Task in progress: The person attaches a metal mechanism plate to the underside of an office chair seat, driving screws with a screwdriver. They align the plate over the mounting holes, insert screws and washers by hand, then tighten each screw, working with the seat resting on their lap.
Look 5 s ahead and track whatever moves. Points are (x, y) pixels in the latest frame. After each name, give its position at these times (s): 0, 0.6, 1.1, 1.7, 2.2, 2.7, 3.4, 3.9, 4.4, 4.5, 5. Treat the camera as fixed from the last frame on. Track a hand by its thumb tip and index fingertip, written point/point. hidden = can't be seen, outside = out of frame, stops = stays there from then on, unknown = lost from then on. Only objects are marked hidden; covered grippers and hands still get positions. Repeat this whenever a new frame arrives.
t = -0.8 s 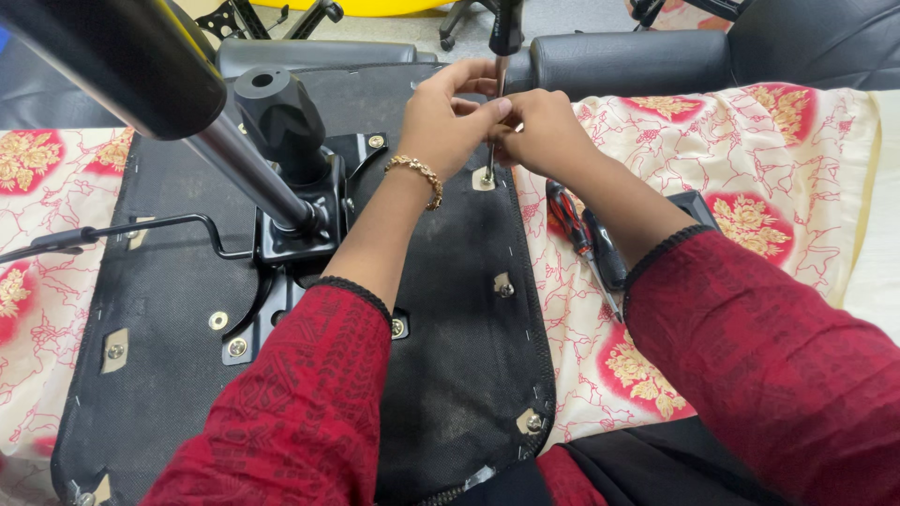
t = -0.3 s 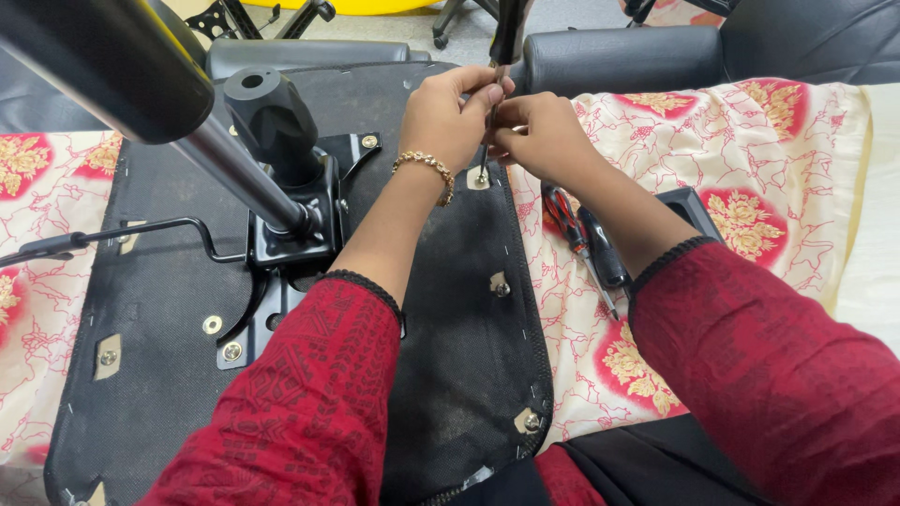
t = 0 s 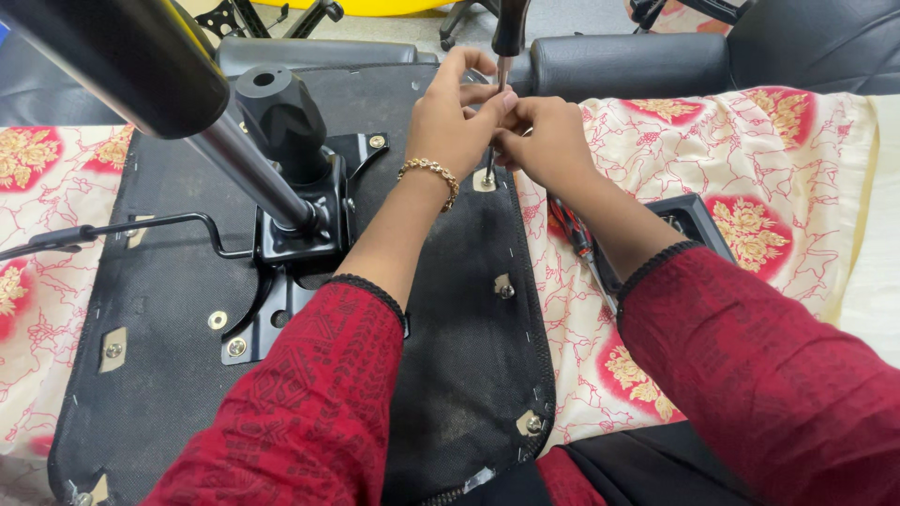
large black-handled screwdriver: (503, 67) (485, 74) (495, 76) (508, 80) (513, 88) (507, 83) (516, 91) (514, 74) (503, 68) (506, 68) (583, 95)
left hand: (508, 99)/(488, 76) (491, 100)/(496, 92) (498, 97)/(503, 91) (507, 102)/(513, 102) (524, 111)/(509, 108) (512, 105)/(513, 98) (494, 124)/(494, 110) (487, 236)/(478, 188) (488, 234)/(478, 183) (488, 235)/(477, 186) (487, 266)/(471, 212)
right hand: (493, 129)/(495, 132) (491, 139)/(491, 134) (490, 139)/(485, 132) (504, 141)/(488, 128) (506, 147)/(500, 145) (503, 144)/(493, 140) (503, 146)/(493, 141) (491, 141)/(487, 144) (485, 137)/(488, 141) (487, 137)/(490, 142) (521, 149)/(517, 151)

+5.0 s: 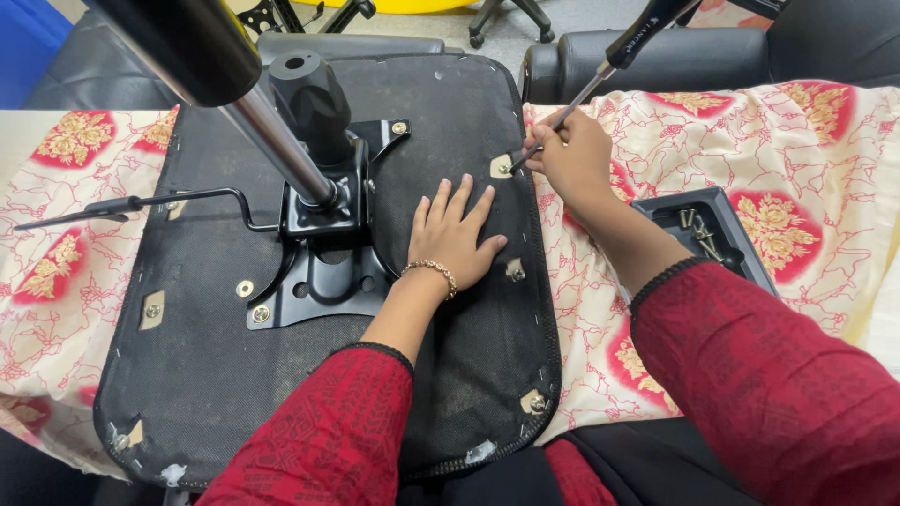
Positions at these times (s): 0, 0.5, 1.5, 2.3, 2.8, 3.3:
large black-handled screwdriver: (603, 73) (597, 108) (488, 224) (443, 247) stops
left hand: (502, 241)/(488, 189) (500, 268)/(483, 212) (446, 342)/(431, 292) (278, 329)/(230, 289) (305, 328)/(250, 282) (305, 331)/(256, 286)
right hand: (540, 127)/(535, 129) (535, 176)/(531, 181) (483, 290)/(489, 293) (465, 289)/(483, 289) (441, 318)/(459, 245) (482, 265)/(484, 232)

